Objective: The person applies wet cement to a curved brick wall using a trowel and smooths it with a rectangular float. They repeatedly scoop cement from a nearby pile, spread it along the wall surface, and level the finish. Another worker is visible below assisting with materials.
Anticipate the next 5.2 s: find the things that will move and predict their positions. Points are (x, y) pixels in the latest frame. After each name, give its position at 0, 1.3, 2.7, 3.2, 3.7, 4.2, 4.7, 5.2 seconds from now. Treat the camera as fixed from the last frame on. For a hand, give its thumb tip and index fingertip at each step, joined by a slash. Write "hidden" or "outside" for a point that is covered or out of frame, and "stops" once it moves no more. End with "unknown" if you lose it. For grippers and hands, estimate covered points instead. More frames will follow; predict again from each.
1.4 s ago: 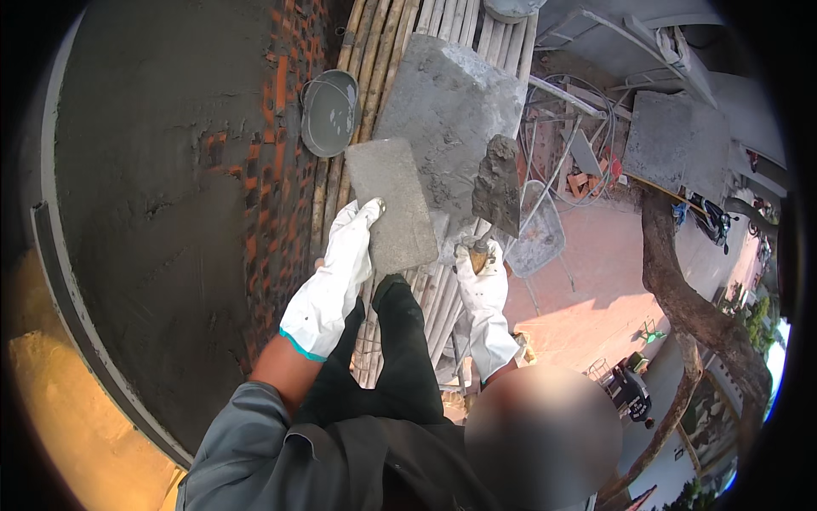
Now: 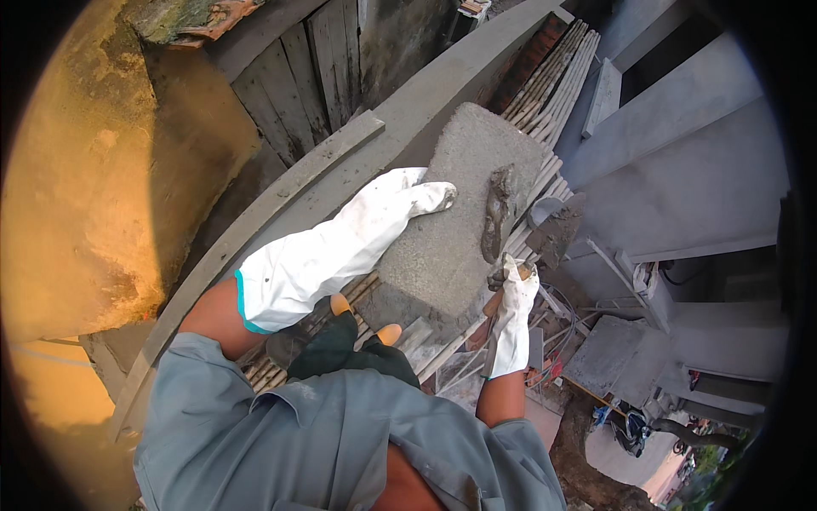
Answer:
rectangular plastering float: (462, 211) (307, 122) (366, 119) (332, 139) (385, 114) (349, 131) (386, 122) (365, 107)
wooden-handled trowel: (536, 253) (478, 79) stops
left hand: (438, 193)/(441, 189) (300, 111)/(309, 118) (348, 144)/(356, 127) (324, 142)/(327, 139) (376, 135)/(375, 131) (333, 147)/(338, 132) (364, 135)/(383, 127) (345, 124)/(357, 106)
right hand: (507, 257)/(509, 263) (468, 74)/(465, 82) (470, 74)/(468, 79) stops

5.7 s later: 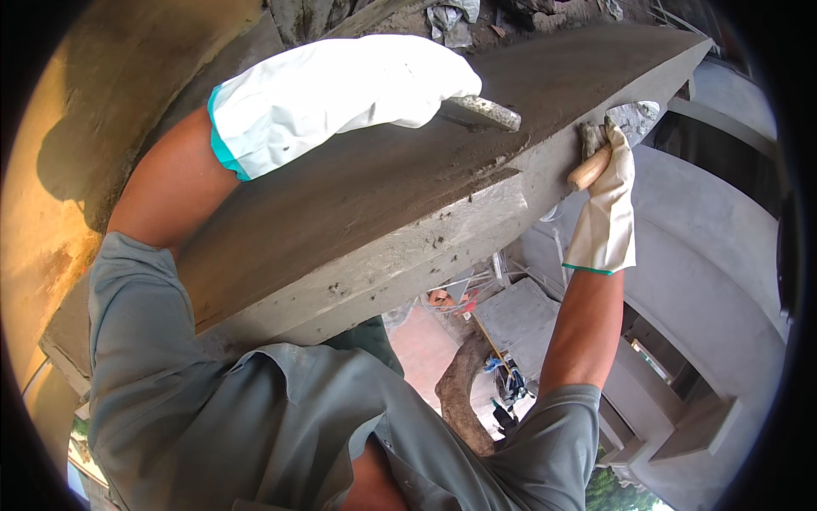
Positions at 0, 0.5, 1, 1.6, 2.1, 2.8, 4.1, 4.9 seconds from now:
rectangular plastering float: (479, 112) (450, 160) (475, 85) (504, 101) (404, 150) (478, 162) (311, 213) (173, 261)
wooden-handled trowel: (615, 138) (615, 139) (618, 140) (619, 141) (622, 140) (623, 139) (629, 136) (638, 133)
left hand: (391, 122)/(424, 108) (362, 143)/(399, 136) (418, 89)/(449, 75) (469, 97)/(492, 91) (368, 149)/(398, 138) (366, 170)/(399, 151) (241, 238)/(272, 211) (145, 280)/(164, 251)
right hand: (610, 125)/(601, 123) (610, 125)/(602, 123) (614, 128)/(607, 125) (615, 129)/(606, 127) (619, 133)/(608, 126) (621, 130)/(611, 125) (627, 127)/(616, 125) (635, 126)/(624, 117)

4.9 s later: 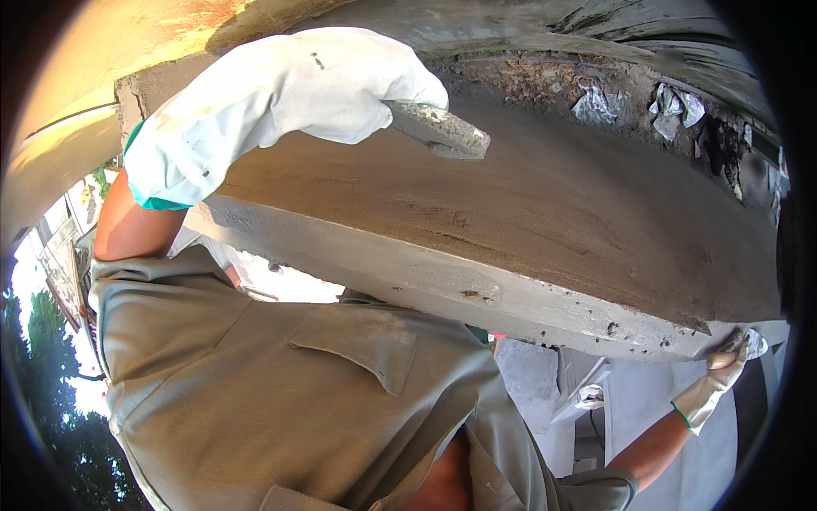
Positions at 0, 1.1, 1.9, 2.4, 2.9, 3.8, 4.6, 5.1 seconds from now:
rectangular plastering float: (431, 128) (287, 156) (358, 195) (140, 216) (231, 305) (469, 249) (536, 284) (540, 271)
wooden-handled trowel: (740, 349) (742, 342) (743, 340) (744, 333) (751, 323) (593, 403) (544, 308) (522, 301)
left hand: (373, 113)/(423, 107) (232, 150)/(276, 132) (310, 181)/(361, 164) (104, 222)/(83, 181) (220, 323)/(214, 313) (465, 245)/(475, 220) (550, 280)/(558, 269) (550, 269)/(551, 260)
right hand: (743, 343)/(743, 330) (744, 339)/(744, 327) (744, 336)/(745, 325) (751, 321)/(755, 315) (757, 309)/(757, 290) (594, 399)/(594, 389) (525, 319)/(520, 317) (514, 303)/(505, 304)

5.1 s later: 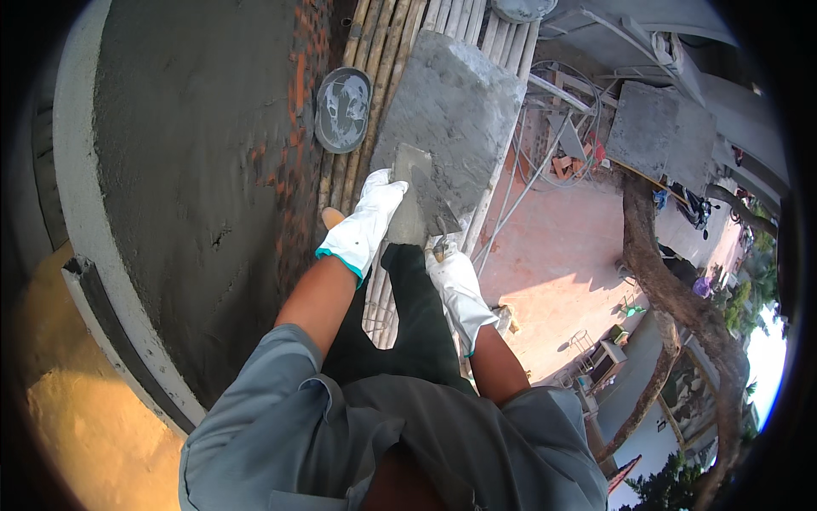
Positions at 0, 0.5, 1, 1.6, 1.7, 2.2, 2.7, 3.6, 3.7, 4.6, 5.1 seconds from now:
rectangular plastering float: (408, 194) (333, 142) (346, 111) (332, 105) (333, 110) (342, 123) (352, 138) hidden (44, 386) (142, 112) (195, 96)
wooden-handled trowel: (440, 227) (471, 232) (469, 258) (459, 256) (458, 254) (466, 238) (486, 221) hidden hidden hidden hidden
left hand: (400, 183)/(396, 175) (329, 133)/(326, 125) (348, 117)/(332, 108) (342, 130)/(324, 113) (344, 127)/(330, 121) (352, 124)/(331, 115) (366, 149)/(341, 140) unknown
right hand: (432, 249)/(444, 252) (455, 252)/(458, 256) (456, 270)/(461, 277) (448, 270)/(453, 276) (448, 270)/(452, 276) (455, 253)/(459, 259) (471, 235)/(474, 242) unknown

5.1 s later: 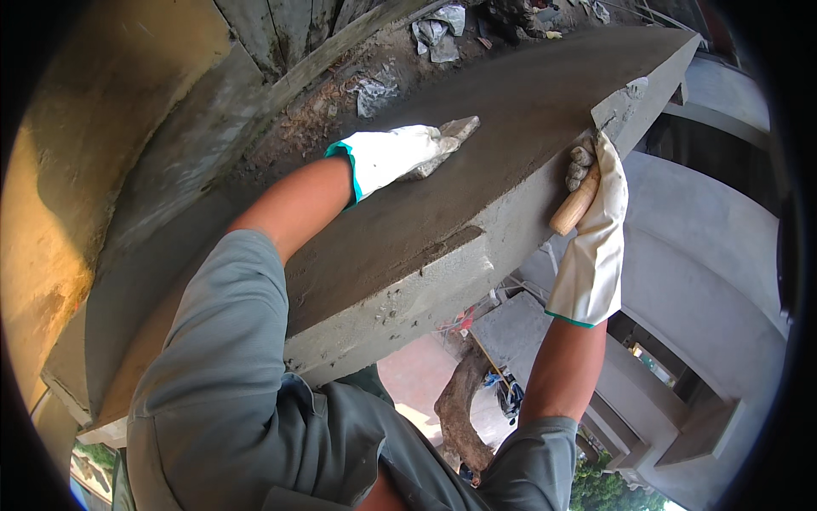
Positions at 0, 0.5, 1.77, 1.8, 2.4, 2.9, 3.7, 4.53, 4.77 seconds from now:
rectangular plastering float: (443, 144) (444, 163) (445, 183) (438, 181) (381, 199) (344, 225) (362, 272) (197, 306) (290, 259)
wooden-handled trowel: (603, 143) (602, 143) (605, 147) (606, 145) (607, 140) (609, 139) (606, 140) (613, 135) (617, 134)
left hand: (460, 147)/(445, 150) (447, 157)/(442, 150) (449, 189)/(452, 169) (448, 185)/(448, 168) (383, 206)/(386, 188) (334, 234)/(343, 218) (338, 253)/(368, 241) (191, 286)/(205, 289) (259, 271)/(277, 242)
right hand: (602, 137)/(591, 138) (600, 138)/(589, 140) (606, 139)/(593, 138) (605, 138)/(593, 137) (608, 134)/(594, 134) (611, 133)/(597, 130) (607, 131)/(595, 129) (612, 130)/(600, 125) (614, 129)/(601, 122)

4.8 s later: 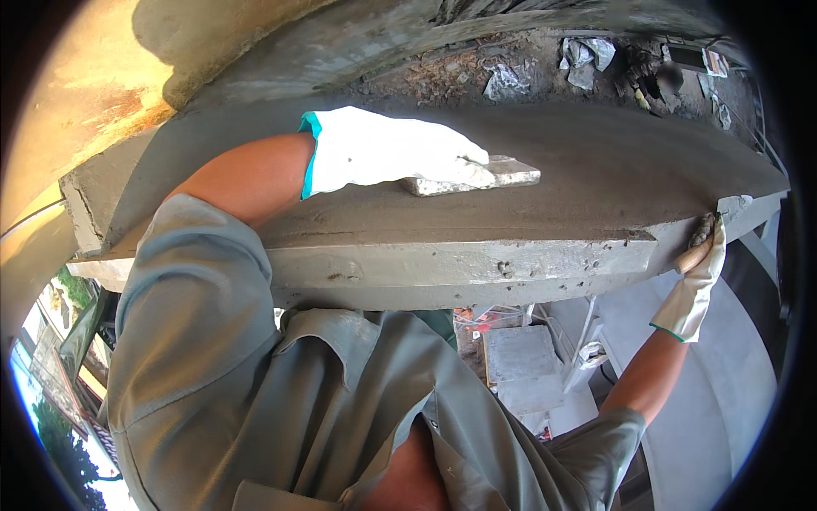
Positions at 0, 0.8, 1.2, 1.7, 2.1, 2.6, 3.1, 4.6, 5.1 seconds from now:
rectangular plastering float: (475, 176) (438, 174) (499, 211) (536, 220) (307, 189) (335, 201) (284, 182) (736, 342) (724, 269)
wooden-handled trowel: (719, 227) (715, 228) (716, 228) (717, 228) (717, 230) (714, 222) (709, 212) (752, 285) (692, 327)
left hand: (443, 170)/(463, 156) (450, 163)/(458, 166) (460, 209)/(488, 184) (516, 226)/(539, 204) (314, 175)/(324, 173) (339, 192)/(348, 181) (260, 211)/(293, 167) (702, 326)/(743, 340) (759, 218)/(732, 230)
right hand: (719, 222)/(712, 212) (718, 224)/(711, 215) (717, 222)/(709, 216) (717, 223)/(711, 214) (717, 222)/(710, 213) (717, 215)/(710, 211) (712, 203)/(703, 200) (704, 302)/(717, 294) (683, 316)/(677, 308)

